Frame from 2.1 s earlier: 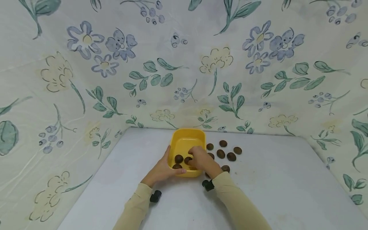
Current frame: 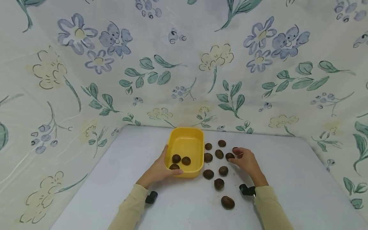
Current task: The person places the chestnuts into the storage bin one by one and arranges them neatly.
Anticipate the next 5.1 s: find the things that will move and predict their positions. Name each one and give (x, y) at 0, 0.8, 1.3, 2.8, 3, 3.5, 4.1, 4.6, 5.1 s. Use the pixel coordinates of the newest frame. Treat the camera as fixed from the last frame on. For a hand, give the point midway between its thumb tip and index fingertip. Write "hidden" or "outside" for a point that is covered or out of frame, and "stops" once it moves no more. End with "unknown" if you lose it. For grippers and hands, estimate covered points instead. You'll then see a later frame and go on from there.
brown chestnut: (230, 157) (229, 157) (230, 156) (221, 148) (219, 148) (211, 149) (198, 154) (193, 156) (190, 161)
right hand: (221, 155) (219, 156) (220, 156) (212, 148) (210, 148) (203, 149) (190, 154) (184, 157) (179, 163)

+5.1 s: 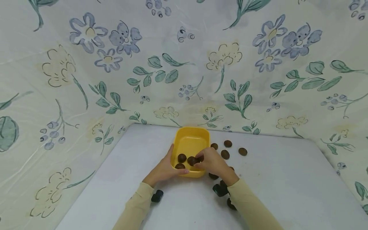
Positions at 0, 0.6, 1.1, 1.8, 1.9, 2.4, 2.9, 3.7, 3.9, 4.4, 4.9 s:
brown chestnut: (196, 160) (191, 166) stops
right hand: (185, 162) (182, 169) (184, 168) (189, 154) (196, 149) (229, 140) (237, 144) (233, 150) (233, 151) (232, 151) (227, 148)

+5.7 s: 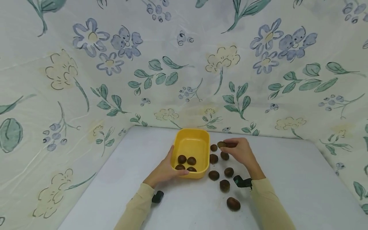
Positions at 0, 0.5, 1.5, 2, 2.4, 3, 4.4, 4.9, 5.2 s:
brown chestnut: (221, 145) (209, 139) (186, 139) (181, 144) (183, 148) (184, 153) stops
right hand: (212, 144) (200, 139) (177, 139) (173, 144) (174, 147) (175, 152) (205, 131) (215, 141) (216, 148)

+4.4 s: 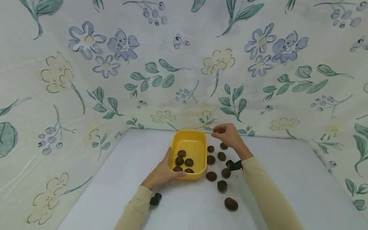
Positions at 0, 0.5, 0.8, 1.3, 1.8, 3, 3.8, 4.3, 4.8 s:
brown chestnut: (221, 156) (221, 156) (221, 156) (221, 156) (221, 155) (220, 150) (209, 145) (200, 146) (195, 149)
right hand: (202, 132) (212, 141) (214, 148) (212, 155) (211, 156) (211, 150) (201, 145) (191, 145) (187, 149)

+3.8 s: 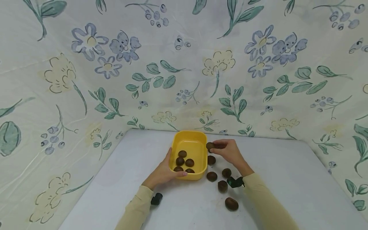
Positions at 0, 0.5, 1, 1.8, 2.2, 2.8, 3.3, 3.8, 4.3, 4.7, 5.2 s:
brown chestnut: (210, 146) (200, 146) (196, 149) (194, 153) (193, 155) stops
right hand: (202, 146) (192, 145) (188, 149) (185, 153) (185, 155) (185, 156) (195, 143) (213, 149) (219, 163) (217, 170) (217, 173)

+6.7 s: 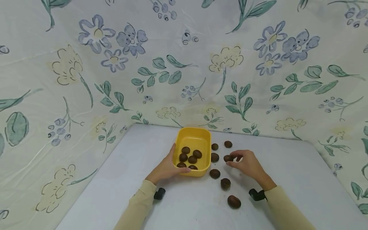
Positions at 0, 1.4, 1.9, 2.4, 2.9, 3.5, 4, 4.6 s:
brown chestnut: (228, 158) (205, 134) (198, 128) (191, 134) (190, 144) stops
right hand: (218, 159) (195, 133) (189, 129) (181, 134) (180, 137) (198, 130) (224, 145) (234, 176)

